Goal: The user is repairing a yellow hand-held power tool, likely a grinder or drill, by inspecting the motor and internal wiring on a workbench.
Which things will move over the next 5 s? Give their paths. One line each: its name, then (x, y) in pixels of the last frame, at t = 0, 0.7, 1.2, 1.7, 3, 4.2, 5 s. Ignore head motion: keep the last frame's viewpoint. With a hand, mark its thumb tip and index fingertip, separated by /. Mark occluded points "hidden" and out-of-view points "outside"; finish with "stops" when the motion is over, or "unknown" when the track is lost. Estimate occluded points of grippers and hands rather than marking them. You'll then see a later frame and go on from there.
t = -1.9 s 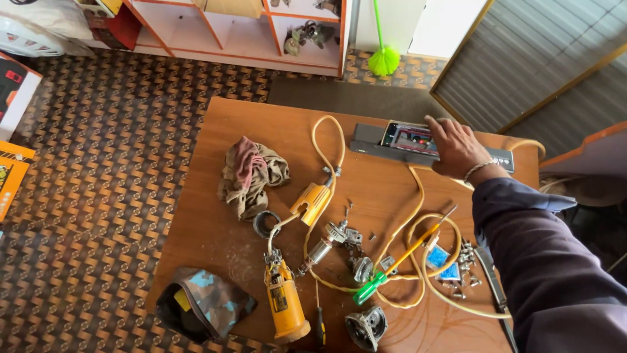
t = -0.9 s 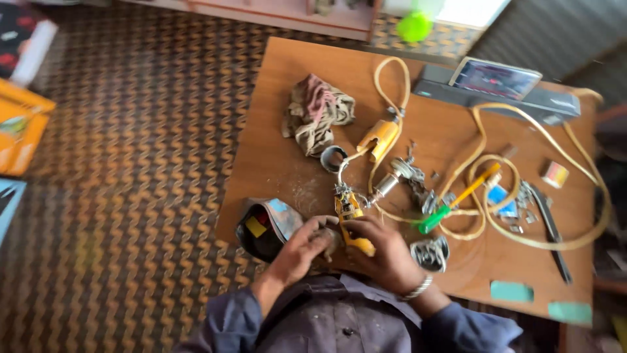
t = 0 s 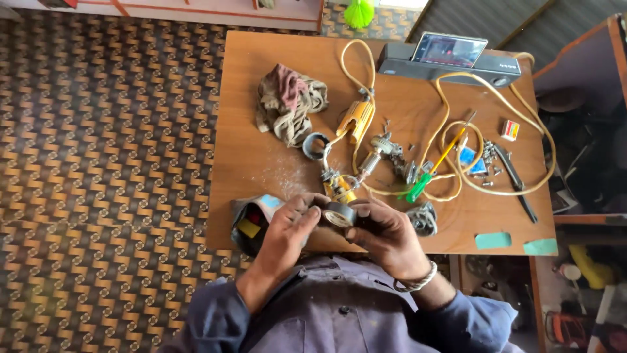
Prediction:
roll of black electrical tape: (339, 216) (375, 221) (374, 200) (373, 206) (372, 202) (370, 188) (377, 185)
left hand: (319, 214)/(329, 208) (377, 227)/(380, 201) (372, 209)/(373, 183) (361, 206)/(368, 196) (360, 201)/(369, 191) (359, 195)/(354, 189) (362, 190)/(358, 183)
right hand: (349, 233)/(345, 214) (384, 232)/(376, 220) (382, 218)/(375, 203) (369, 222)/(371, 203) (367, 220)/(372, 204) (368, 211)/(373, 195) (369, 205)/(379, 192)

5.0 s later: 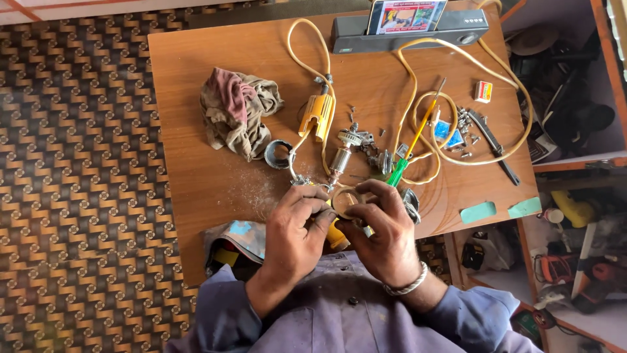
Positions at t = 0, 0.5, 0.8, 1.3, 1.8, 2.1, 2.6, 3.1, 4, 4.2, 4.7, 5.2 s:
roll of black electrical tape: (348, 203) (356, 248) (353, 229) (349, 239) (359, 203) (349, 215) (370, 249) (396, 227) (434, 195) stops
left hand: (332, 212)/(327, 206) (324, 255)/(324, 255) (324, 233)/(327, 233) (325, 243)/(324, 241) (315, 208)/(318, 204) (335, 219)/(334, 213) (327, 244)/(325, 245) (192, 231)/(200, 229) (317, 209)/(304, 194) (325, 212)/(310, 195) (319, 226)/(318, 222) (337, 222)/(347, 228)
right hand: (342, 223)/(350, 210) (365, 267)/(363, 251) (352, 249)/(358, 238) (356, 256)/(358, 245) (360, 216)/(355, 204) (349, 231)/(348, 219) (384, 252)/(382, 255) (466, 237)/(472, 234) (347, 228)/(346, 217) (330, 227)/(329, 221) (369, 235)/(365, 226) (361, 243)/(360, 236)

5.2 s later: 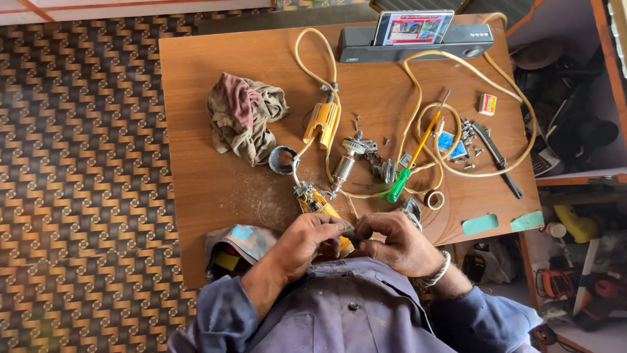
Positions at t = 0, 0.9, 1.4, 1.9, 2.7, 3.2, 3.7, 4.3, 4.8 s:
yellow grinder motor housing: (325, 216) (325, 216) (332, 227) stops
left hand: (339, 225)/(348, 232) (334, 232)/(329, 225) (315, 195)/(316, 188) (319, 197)/(322, 193) (319, 196)/(323, 194) (321, 204)/(326, 199) (325, 205)/(324, 199) (324, 206)/(322, 199) (319, 201)/(319, 198)
right hand: (362, 248)/(361, 240) (346, 240)/(338, 222) (334, 210)/(331, 212) (328, 204)/(325, 205) (329, 205)/(326, 206) (334, 203)/(329, 209) (327, 200)/(331, 192) (325, 195)/(333, 186) (326, 193)/(332, 189)

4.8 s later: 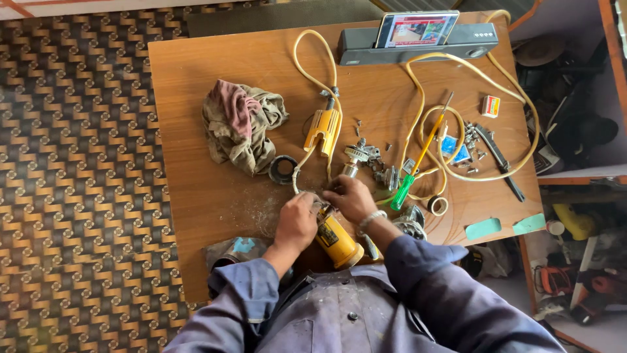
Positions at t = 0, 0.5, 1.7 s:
right hand: (326, 195)/(331, 190) (325, 218)/(327, 203) (332, 203)/(331, 198)

